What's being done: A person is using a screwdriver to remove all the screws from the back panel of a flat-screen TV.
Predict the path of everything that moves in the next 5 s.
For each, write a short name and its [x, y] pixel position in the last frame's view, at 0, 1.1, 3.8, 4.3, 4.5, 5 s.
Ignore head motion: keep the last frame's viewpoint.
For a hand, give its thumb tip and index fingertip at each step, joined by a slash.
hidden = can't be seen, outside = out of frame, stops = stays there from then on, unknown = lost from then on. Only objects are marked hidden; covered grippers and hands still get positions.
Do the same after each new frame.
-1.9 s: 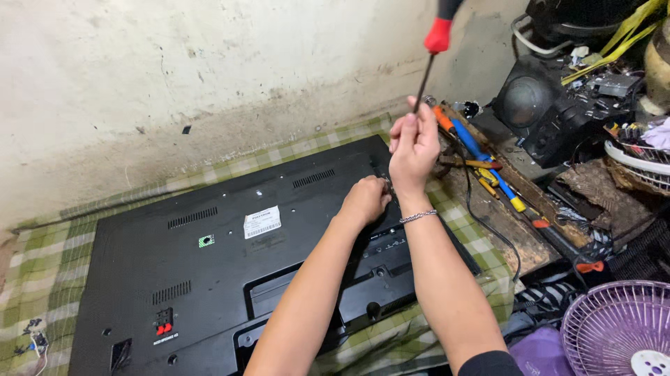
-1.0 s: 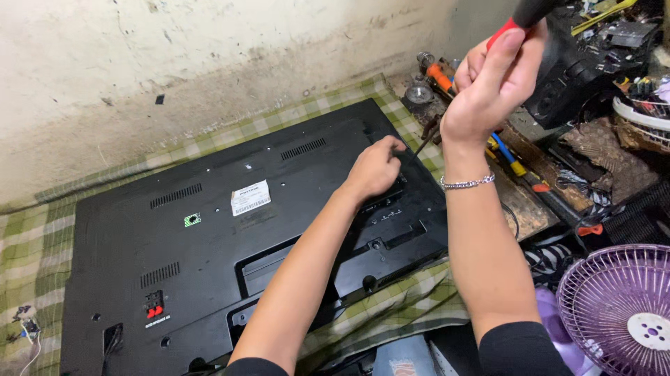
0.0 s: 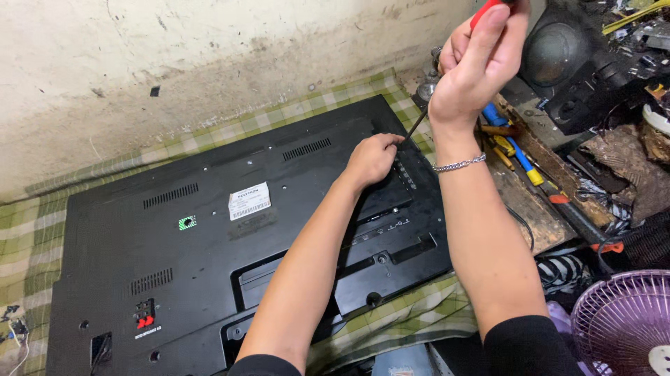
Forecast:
red and black long screwdriver: [476, 26] [438, 9] hidden outside outside outside
left hand: [389, 147]/[403, 141] [421, 107]/[406, 109] outside/[2, 306] [8, 269]/[31, 242] [17, 268]/[37, 253] [18, 267]/[42, 254]
right hand: [499, 12]/[480, 7] outside/[432, 15] unknown

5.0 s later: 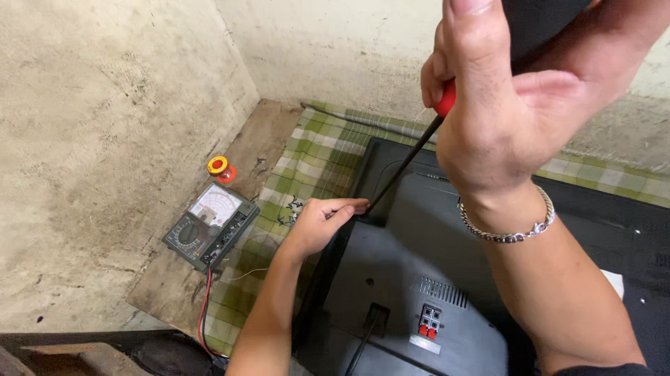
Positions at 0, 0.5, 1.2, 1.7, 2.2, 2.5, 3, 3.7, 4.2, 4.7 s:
red and black long screwdriver: [442, 113] [453, 111] [359, 102] [326, 114] [339, 95] [357, 96] [359, 83] [434, 78] [637, 65] [554, 35]
left hand: [352, 207]/[365, 203] [349, 201]/[361, 199] [348, 203]/[362, 176] [357, 190]/[349, 197] [358, 199]/[354, 201] [361, 194]/[357, 196] [368, 220]/[350, 226] [353, 217]/[352, 214] [286, 213]/[285, 203] [296, 213]/[287, 207]
right hand: outside [479, 19]/outside outside [361, 19]/[288, 83] [366, 122]/[324, 141] [346, 144]/[339, 119] [348, 155]/[341, 104] [391, 128]/[382, 109] [537, 98]/[532, 110] [480, 87]/[480, 102]

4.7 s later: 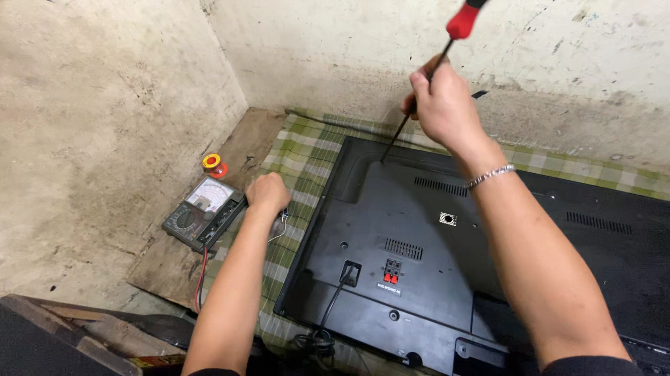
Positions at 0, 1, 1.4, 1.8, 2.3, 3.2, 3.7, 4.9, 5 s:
red and black long screwdriver: [453, 39] [422, 12] [409, 28] outside outside outside outside outside outside
left hand: [285, 194]/[277, 191] [399, 123]/[386, 130] [390, 115]/[398, 112] [399, 94]/[398, 98] [402, 74]/[397, 81] [405, 70]/[409, 57] [391, 65]/[387, 81] [390, 71]/[387, 74] [400, 85]/[396, 84]
right hand: [413, 74]/[415, 85] outside/[428, 0] outside/[405, 16] outside outside outside [402, 3]/outside [397, 9]/[395, 2] [400, 7]/outside

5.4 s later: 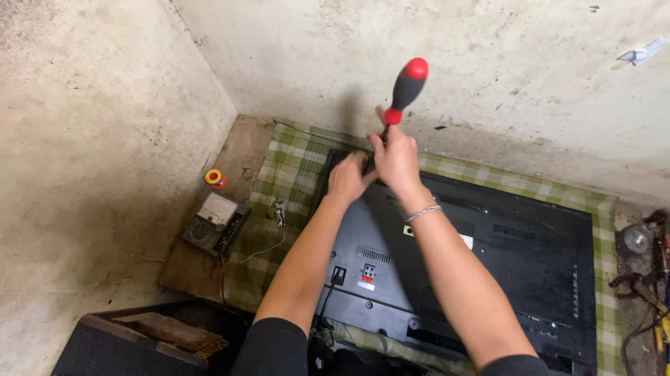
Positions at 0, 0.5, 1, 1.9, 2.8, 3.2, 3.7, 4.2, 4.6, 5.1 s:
red and black long screwdriver: [393, 118] [408, 118] [495, 134] [471, 157] [485, 151] [476, 142] [478, 140] [474, 137] [473, 132] [479, 135]
left hand: [374, 176]/[365, 165] [364, 184]/[363, 178] [363, 175]/[357, 175] [319, 174]/[314, 173] [465, 160]/[462, 129] [452, 156]/[446, 152] [447, 161]/[453, 145] [444, 172]/[448, 159] [438, 178]/[438, 174] [436, 178]/[431, 174]
right hand: [372, 137]/[376, 130] [387, 141]/[379, 120] [443, 139]/[441, 132] [445, 162]/[454, 179] [575, 71]/[518, 80] [502, 116]/[491, 106] [523, 112]/[471, 131] [506, 115]/[459, 127] [456, 147]/[448, 143] [448, 155]/[445, 150]

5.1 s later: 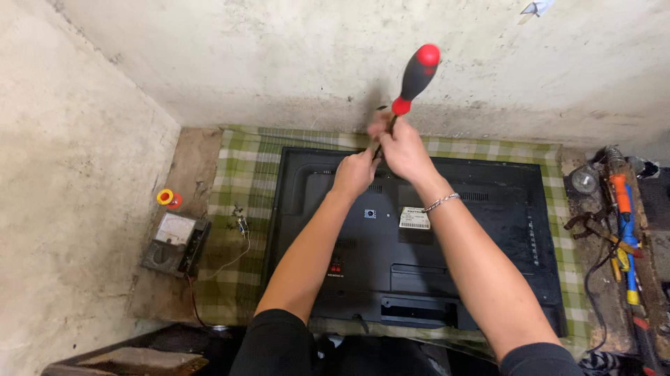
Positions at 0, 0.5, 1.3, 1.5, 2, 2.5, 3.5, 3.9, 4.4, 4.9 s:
red and black long screwdriver: [400, 109] [415, 110] [554, 163] [563, 162] [559, 134] [618, 86] [573, 122] [576, 125] [570, 118] [585, 129]
left hand: [377, 158]/[373, 155] [367, 177]/[364, 172] [240, 219]/[235, 220] [238, 219]/[232, 220] [438, 123]/[430, 97] [625, 78]/[615, 65] [535, 151]/[538, 147] [533, 159]/[532, 149] [516, 164]/[514, 161] [482, 186]/[475, 175]
right hand: [375, 133]/[373, 129] [391, 141]/[377, 126] [518, 162]/[510, 169] [528, 162]/[518, 169] [524, 147]/[523, 155] [661, 82]/[641, 70] [567, 125]/[566, 104] [558, 136]/[552, 122] [544, 139]/[541, 133] [540, 147]/[553, 113]

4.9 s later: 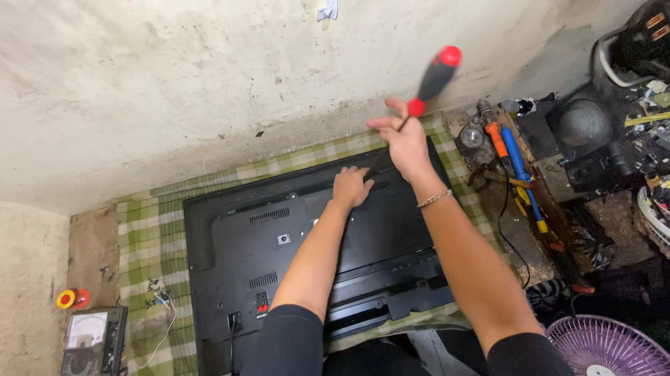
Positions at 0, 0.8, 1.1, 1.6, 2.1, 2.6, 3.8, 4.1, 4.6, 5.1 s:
red and black long screwdriver: [415, 109] [492, 121] [484, 115] [473, 101] [464, 44] [468, 104] [467, 100] [459, 98] [466, 105] [468, 104]
left hand: [373, 178]/[367, 169] [209, 220]/[206, 217] [168, 287]/[168, 288] [232, 177]/[222, 173] [465, 30]/[479, 49] [448, 128]/[455, 117] [448, 133]/[450, 124] [440, 135]/[435, 131] [441, 138]/[435, 139] [443, 142]/[429, 139]
right hand: [386, 135]/[386, 102] [464, 123]/[459, 133] [458, 121]/[451, 143] [445, 117]/[455, 125] [478, 92]/[477, 85] [541, 35]/[471, 40] [490, 86]/[457, 98] [475, 105]/[456, 99] [447, 114]/[449, 107] [446, 113]/[444, 109]

